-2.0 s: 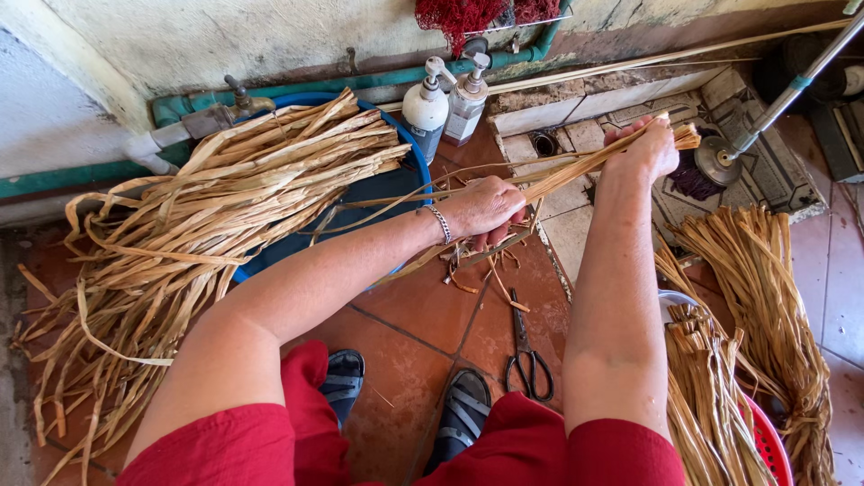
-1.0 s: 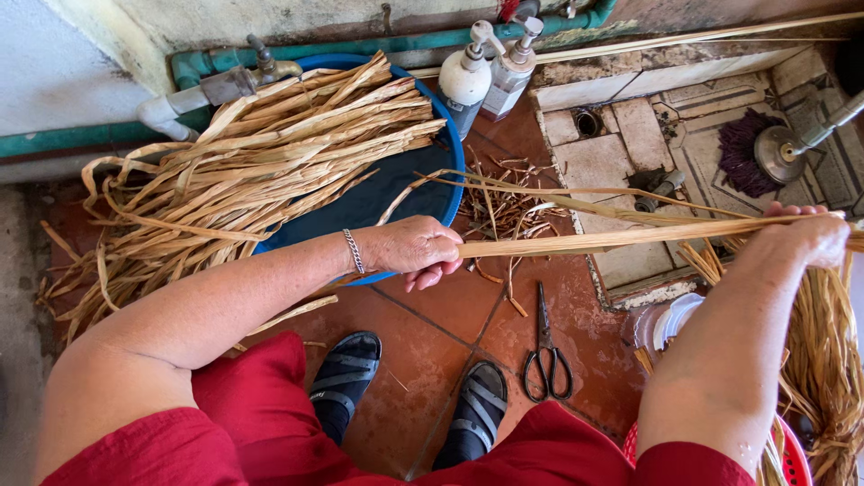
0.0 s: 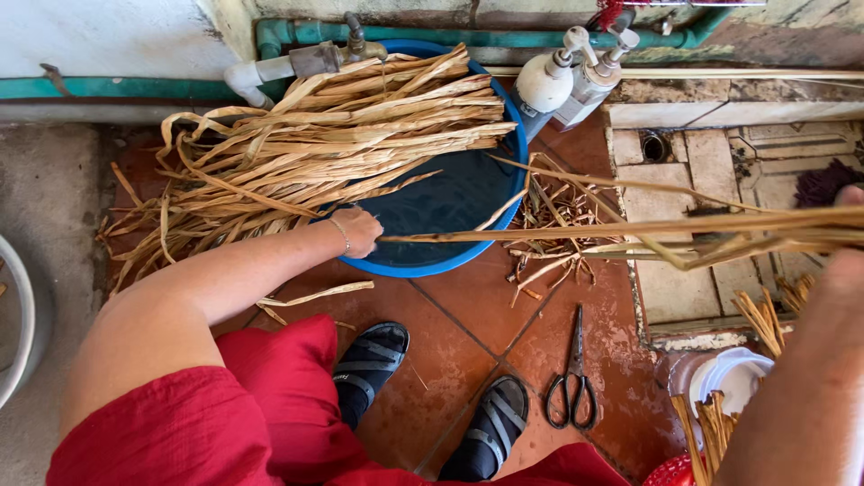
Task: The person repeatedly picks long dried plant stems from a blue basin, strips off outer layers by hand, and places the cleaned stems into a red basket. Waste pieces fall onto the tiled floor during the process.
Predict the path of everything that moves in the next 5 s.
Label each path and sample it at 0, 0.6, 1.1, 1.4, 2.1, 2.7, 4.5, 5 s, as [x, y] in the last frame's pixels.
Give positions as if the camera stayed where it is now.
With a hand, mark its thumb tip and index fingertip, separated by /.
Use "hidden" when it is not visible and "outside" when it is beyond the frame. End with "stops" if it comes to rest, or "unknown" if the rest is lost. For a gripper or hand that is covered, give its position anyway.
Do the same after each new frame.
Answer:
bundle of dried plant stems: [661, 227] [598, 234] [601, 237] [627, 245] [696, 216] [723, 212] [662, 209] [569, 204]
left hand: [376, 248]/[372, 240] [411, 177]/[404, 171] [503, 162]/[501, 171] [565, 195]/[568, 191] [682, 200]/[662, 236] [646, 236]/[626, 264] [366, 222]/[368, 217] [394, 113]/[396, 111]
right hand: outside [672, 148]/[664, 164] [648, 161]/[626, 160] [671, 165]/[670, 160] [825, 151]/[783, 156] outside outside [636, 144]/[626, 139]

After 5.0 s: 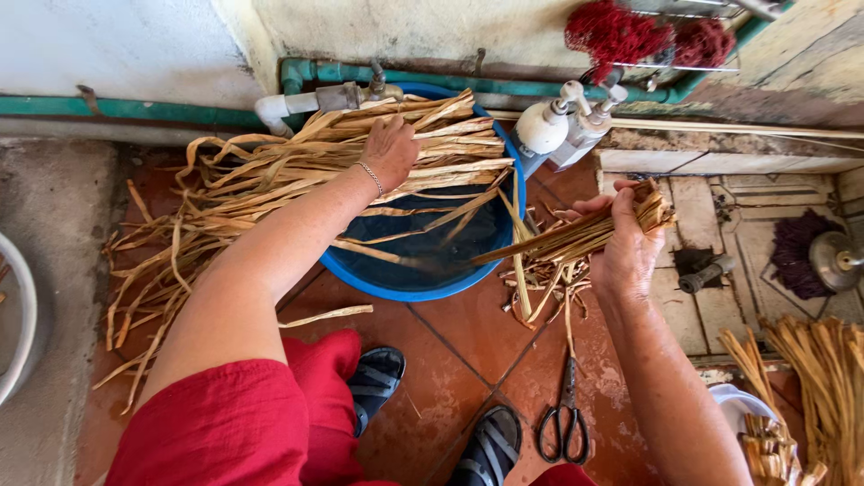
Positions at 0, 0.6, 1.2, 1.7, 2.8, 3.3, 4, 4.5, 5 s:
bundle of dried plant stems: [567, 239] [613, 248] [615, 283] [698, 255] [695, 296] [682, 307] [614, 228] [521, 229] [506, 238]
left hand: [411, 153]/[412, 151] [559, 233]/[571, 229] [657, 238]/[628, 247] [651, 275]/[620, 290] [504, 280]/[483, 299] [444, 267]/[423, 285] [392, 263]/[389, 256] [395, 77]/[365, 66] [393, 81]/[380, 80]
right hand: [624, 191]/[616, 186] [664, 191]/[664, 191] [689, 211]/[682, 206] outside outside unknown

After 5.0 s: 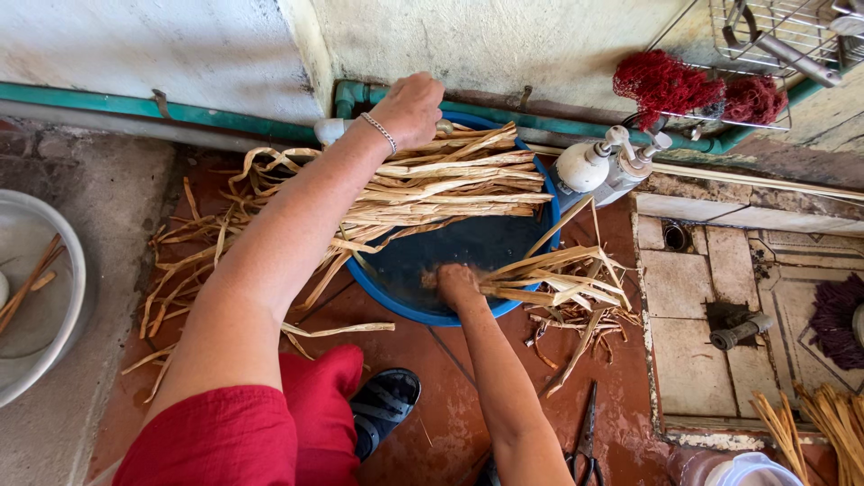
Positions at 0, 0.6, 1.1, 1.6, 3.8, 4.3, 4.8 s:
bundle of dried plant stems: [533, 274] [546, 276] [583, 187] [639, 224] hidden hidden [792, 450]
left hand: [443, 114]/[431, 112] [439, 219]/[457, 164] [571, 288]/[575, 256] [417, 254]/[423, 233] unknown
right hand: [439, 278]/[433, 270] [460, 214]/[465, 215] unknown

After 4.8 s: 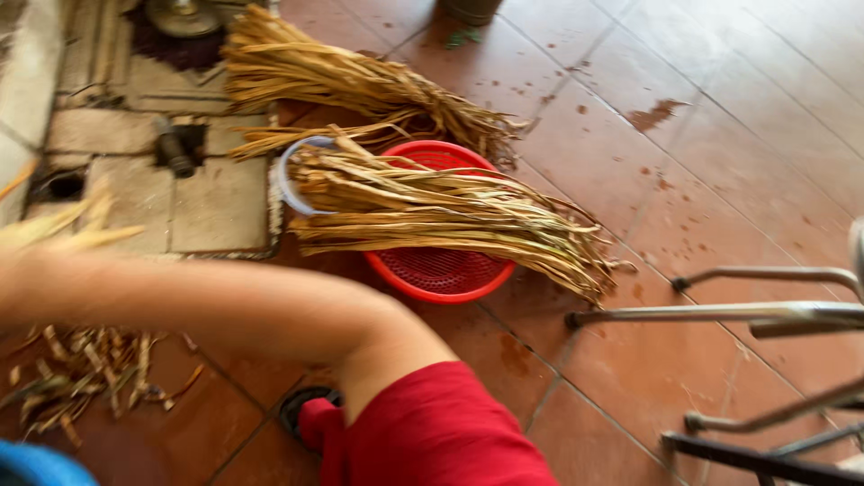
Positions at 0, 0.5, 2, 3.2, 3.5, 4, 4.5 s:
bundle of dried plant stems: [47, 232] [305, 157] hidden hidden hidden hidden hidden
small bunch of dried plant stems: hidden hidden hidden outside outside [43, 348] [78, 341]
left hand: [55, 200]/[62, 214] [131, 204]/[137, 224] outside outside outside [22, 388]/[55, 414] [28, 470]/outside
right hand: [18, 321]/outside [511, 92]/[515, 82] [41, 353]/outside outside outside [38, 241]/[15, 244] [128, 155]/[115, 154]

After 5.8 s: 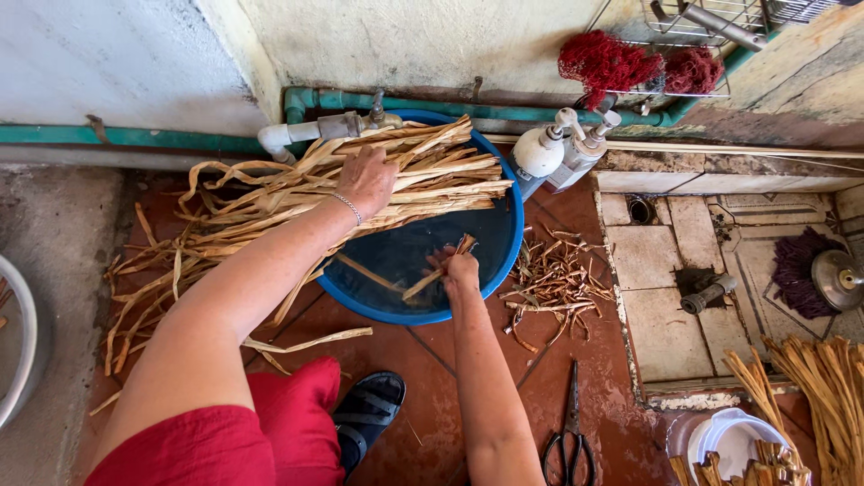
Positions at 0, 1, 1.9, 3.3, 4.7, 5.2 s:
small bunch of dried plant stems: [425, 281] [472, 289] [553, 312] [426, 287] [480, 288] [490, 300]
left hand: [398, 176]/[393, 176] [500, 244]/[505, 249] [485, 328]/[468, 326] [367, 265]/[369, 263] [517, 243]/[510, 255] [533, 255]/[524, 261]
right hand: [444, 254]/[448, 236] [504, 240]/[486, 232] [710, 323]/[681, 308] [441, 244]/[444, 244] [529, 242]/[513, 224] [548, 249]/[540, 237]

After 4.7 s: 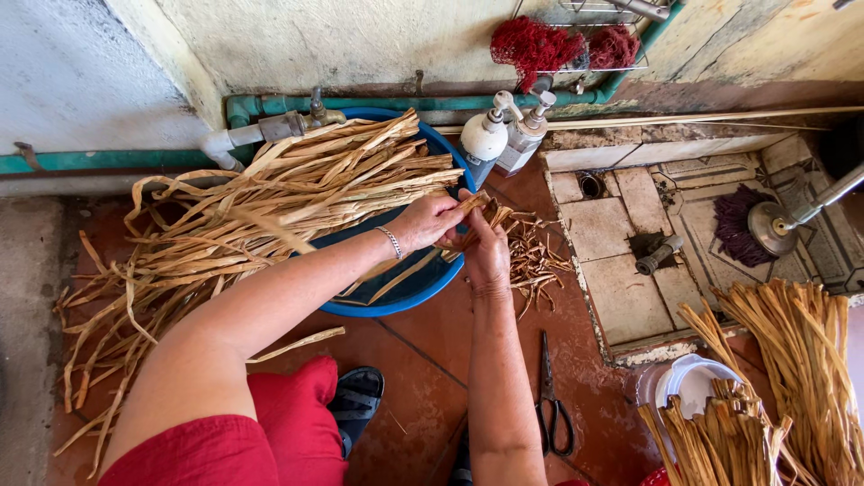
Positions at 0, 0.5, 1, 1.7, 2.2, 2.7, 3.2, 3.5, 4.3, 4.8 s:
small bunch of dried plant stems: [439, 257] [449, 267] [480, 241] [492, 237] [532, 253] [538, 278] [541, 302] [541, 291] [518, 208] [395, 257]
left hand: [468, 212]/[464, 225] [483, 220]/[477, 228] [481, 235]/[481, 241] [493, 237]/[484, 259] [508, 269]/[496, 287] [483, 301]/[468, 309] [412, 316]/[396, 324] [364, 286]/[358, 293] [337, 258]/[337, 254] [354, 194]/[350, 188]
right hand: [477, 208]/[462, 194] [495, 212]/[487, 202] [513, 209]/[487, 216] [525, 207]/[519, 209] [600, 225]/[596, 218] [663, 269]/[649, 249] [739, 324]/[722, 300] [760, 320]/[745, 300] [670, 179]/[650, 177] [406, 226]/[408, 224]

